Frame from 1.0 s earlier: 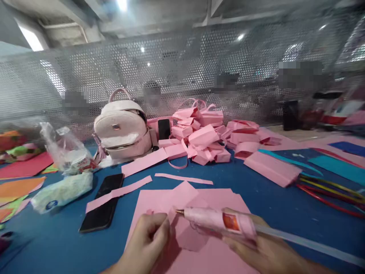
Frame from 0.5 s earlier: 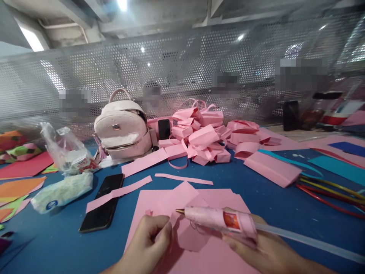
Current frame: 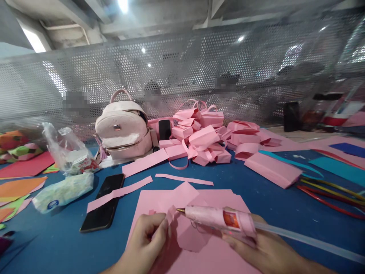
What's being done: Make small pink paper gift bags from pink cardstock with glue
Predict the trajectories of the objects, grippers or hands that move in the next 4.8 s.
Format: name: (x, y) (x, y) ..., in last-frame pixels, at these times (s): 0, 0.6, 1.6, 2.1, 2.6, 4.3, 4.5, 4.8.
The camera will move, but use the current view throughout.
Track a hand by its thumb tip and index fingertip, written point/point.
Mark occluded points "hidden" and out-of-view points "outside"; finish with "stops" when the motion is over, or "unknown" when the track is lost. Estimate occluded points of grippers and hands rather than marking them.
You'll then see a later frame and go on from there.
pink hot glue gun: (228, 221) (238, 173) (250, 179) stops
small pink paper bag with flap: (189, 214) (189, 214) (189, 214) (189, 214) (189, 214) (179, 217) (179, 220) (181, 217)
narrow pink paper handle strip: (171, 214) (158, 211) (159, 218) outside (199, 234) (176, 180) (169, 178) (170, 185)
left hand: (168, 216)/(158, 245) (162, 211)/(166, 240) (158, 223)/(175, 226) outside (191, 221)/(201, 211) (163, 193)/(168, 198) (165, 196)/(162, 194) (163, 197)/(161, 191)
right hand: (223, 235)/(211, 213) (227, 183)/(229, 196) (268, 205)/(260, 185) outside (198, 215)/(196, 219) (168, 172)/(173, 175) (169, 178)/(172, 180) (171, 184)/(171, 185)

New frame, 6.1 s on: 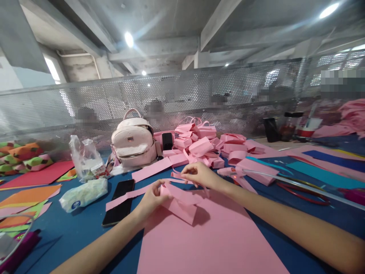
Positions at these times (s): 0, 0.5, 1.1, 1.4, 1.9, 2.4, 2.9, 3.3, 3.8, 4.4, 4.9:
small pink paper bag with flap: (180, 202) (186, 208) (184, 203) (185, 204) (186, 206) (186, 206) (186, 205) (186, 204) (181, 206) (170, 187) (175, 191)
left hand: (176, 195)/(171, 185) (180, 202)/(176, 186) (177, 196)/(173, 184) (177, 196)/(174, 186) (178, 197)/(176, 186) (178, 197)/(176, 187) (178, 197)/(176, 187) (177, 196)/(176, 186) (175, 188)/(172, 182) (166, 187)/(169, 173) (167, 189)/(172, 176)
right hand: (178, 175)/(181, 180) (176, 181)/(177, 183) (178, 183)/(173, 183) (177, 185)/(173, 185) (178, 183)/(175, 183) (177, 185)/(173, 185) (176, 185)/(174, 187) (177, 185)/(175, 187) (180, 172)/(179, 185) (179, 172)/(178, 173) (180, 177)/(180, 181)

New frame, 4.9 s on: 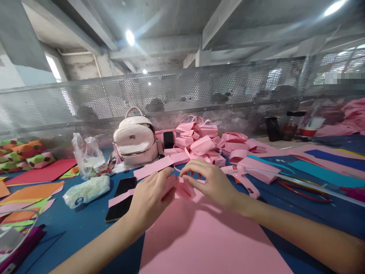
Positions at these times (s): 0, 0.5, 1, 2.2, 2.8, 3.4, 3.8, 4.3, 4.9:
small pink paper bag with flap: (178, 188) (177, 190) (176, 195) (178, 200) stops

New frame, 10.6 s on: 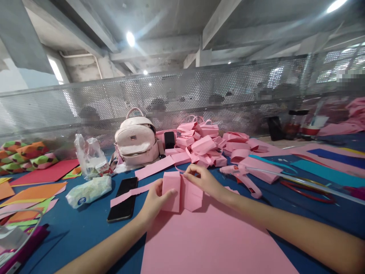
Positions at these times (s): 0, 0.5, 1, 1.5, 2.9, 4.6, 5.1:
small pink paper bag with flap: (179, 192) (176, 190) (155, 179) (155, 178) (167, 179) (177, 192) (175, 195)
left hand: (176, 187)/(175, 182) (175, 187)/(174, 182) (152, 176)/(156, 173) (153, 178)/(156, 174) (166, 184)/(166, 185) (161, 181)/(162, 180) (163, 179)/(165, 178)
right hand: (181, 172)/(188, 178) (188, 171)/(181, 179) (179, 189)/(177, 195) (182, 189)/(181, 187) (182, 192)/(181, 190) unknown

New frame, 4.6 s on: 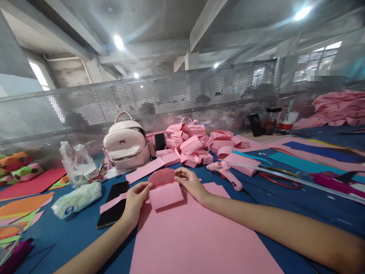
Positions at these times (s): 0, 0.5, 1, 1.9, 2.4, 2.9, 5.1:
pink hot glue gun: (224, 170) (224, 170) (224, 170) (224, 170) (224, 170) (224, 170) (216, 168)
small pink paper bag with flap: (165, 191) (164, 194) (164, 196) (162, 194) (162, 195) (161, 196) (164, 202)
left hand: (150, 182)/(152, 181) (152, 180)/(154, 178) (154, 187)/(154, 185) (151, 185)/(150, 184) (152, 183)/(152, 185) (152, 180)/(156, 184) (153, 188)/(161, 184)

